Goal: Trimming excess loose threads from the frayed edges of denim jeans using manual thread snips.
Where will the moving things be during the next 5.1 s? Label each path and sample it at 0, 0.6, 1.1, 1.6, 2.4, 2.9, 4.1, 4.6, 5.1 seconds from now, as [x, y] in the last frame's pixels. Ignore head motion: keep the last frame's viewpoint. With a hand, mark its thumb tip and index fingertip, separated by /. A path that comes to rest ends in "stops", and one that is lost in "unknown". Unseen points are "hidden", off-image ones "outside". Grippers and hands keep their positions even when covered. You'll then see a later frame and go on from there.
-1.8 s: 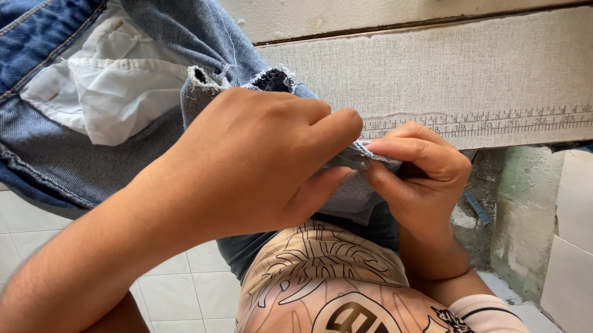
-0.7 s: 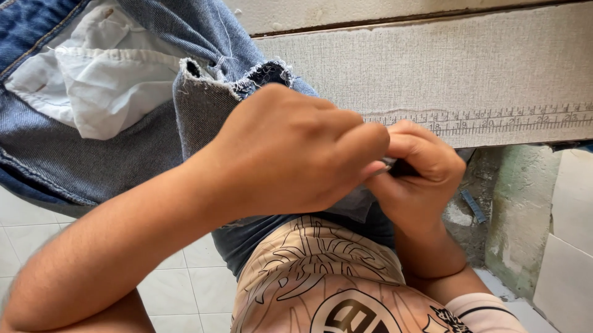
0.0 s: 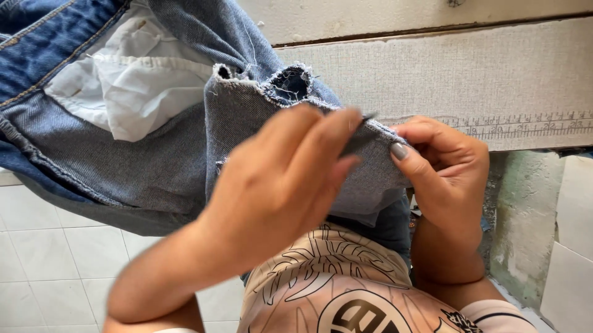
inside-out blue denim jeans: [190, 116] [187, 124] [187, 123] [175, 133] [170, 142] [174, 133] [186, 122] [190, 117] [205, 106]
black metal thread snips: [357, 139] [330, 160] [353, 160] [320, 175] [250, 215] [339, 224] hidden [345, 230] [391, 144]
left hand: [353, 159]/[351, 113] [331, 171]/[321, 143] [357, 172]/[345, 146] [284, 152]/[310, 155] [213, 204]/[245, 190] [309, 215]/[336, 199] unknown
right hand: [395, 145]/[387, 136] [398, 146]/[385, 130] [390, 144]/[381, 134] [390, 151]/[360, 123] [404, 124]/[382, 126] [413, 162]/[401, 146] [411, 143]/[413, 139] [395, 155]/[398, 141] [400, 138]/[397, 125]

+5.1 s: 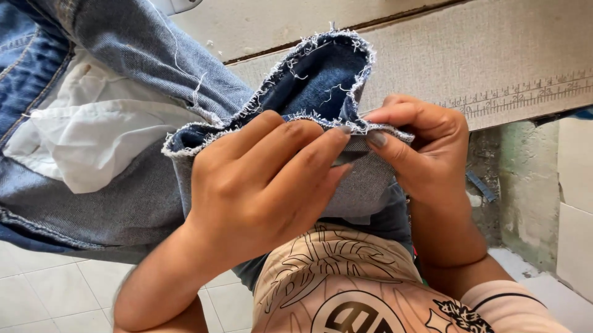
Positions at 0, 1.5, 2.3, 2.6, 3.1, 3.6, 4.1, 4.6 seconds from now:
inside-out blue denim jeans: [162, 139] [174, 130] [180, 134] [172, 132] [169, 135] [169, 135] [174, 134] [183, 132]
black metal thread snips: [347, 151] [346, 153] [367, 149] [349, 152] [345, 149] [348, 150] [355, 151] [371, 148]
left hand: [345, 161]/[341, 133] [349, 149]/[345, 136] [377, 148]/[326, 170] [356, 151]/[314, 163] [354, 148]/[305, 163] [352, 147]/[309, 163] [362, 148]/[319, 159] [383, 154]/[329, 163]
right hand: [370, 135]/[367, 121] [362, 137]/[368, 132] [359, 156]/[361, 138] [353, 138]/[364, 129] [357, 137]/[364, 130] [356, 136]/[365, 131] [355, 140]/[368, 135] [365, 159]/[361, 133]

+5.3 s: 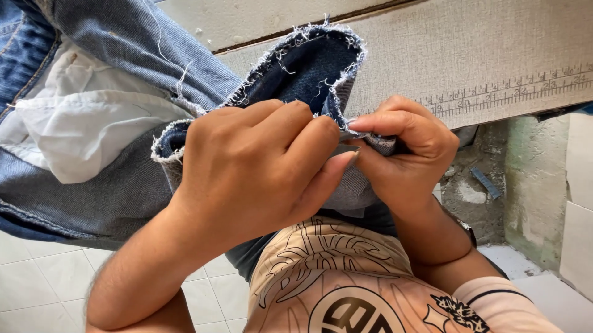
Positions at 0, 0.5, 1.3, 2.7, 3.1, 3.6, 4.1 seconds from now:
inside-out blue denim jeans: [158, 125] [163, 127] [144, 137] [101, 123] [120, 121] [157, 149] [117, 162]
black metal thread snips: [343, 142] [344, 142] [307, 163] [210, 174] [191, 184] [323, 258] [306, 204]
left hand: [351, 144]/[299, 158] [357, 144]/[310, 157] [296, 173]/[292, 151] [204, 168]/[241, 152] [199, 173]/[204, 140] [299, 209]/[340, 198] [282, 198]/[312, 185]
right hand: [342, 129]/[352, 125] [344, 134]/[355, 127] [376, 119]/[329, 103] [352, 157]/[355, 147] [395, 177]/[406, 163] [379, 190]/[391, 183] [362, 199]/[387, 193]

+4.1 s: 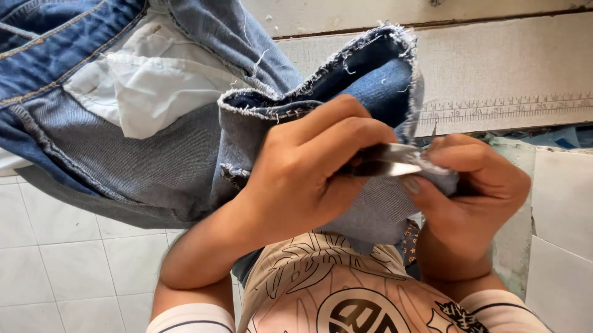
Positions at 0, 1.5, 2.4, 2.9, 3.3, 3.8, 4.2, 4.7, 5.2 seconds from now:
inside-out blue denim jeans: [199, 116] [221, 107] [227, 103] stops
black metal thread snips: [380, 161] [398, 171] [396, 162] [382, 162] [395, 169] [394, 171] [393, 173] [396, 174] [387, 168]
left hand: [352, 158]/[391, 141] [399, 168]/[361, 176] [401, 168]/[349, 178] [382, 168]/[344, 177] [390, 171]/[354, 186] [387, 176]/[350, 193] [386, 175]/[348, 194] [389, 176]/[357, 189] [405, 173]/[374, 169]
right hand: [409, 174]/[427, 173] [413, 176]/[402, 161] [389, 173]/[391, 160] [379, 159]/[391, 158] [377, 163]/[390, 157] [380, 165]/[390, 160] [377, 165]/[391, 157] [379, 167]/[389, 157] [386, 174]/[389, 157]

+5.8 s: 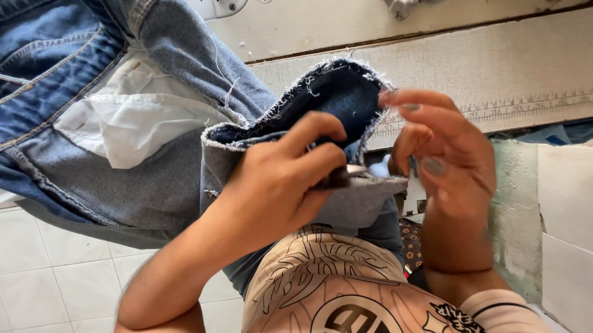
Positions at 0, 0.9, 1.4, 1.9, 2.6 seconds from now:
inside-out blue denim jeans: [195, 130] [197, 167] [189, 151] [227, 209] [216, 188]
black metal thread snips: [335, 177] [221, 327] [205, 239] [177, 220] [106, 173]
left hand: [324, 183]/[334, 166] [248, 277]/[238, 266] [212, 212]/[230, 191] unknown
right hand: [421, 154]/[407, 114] [429, 195]/[414, 185] [433, 161]/[405, 161] [325, 259]/[322, 237] [428, 217]/[417, 196]

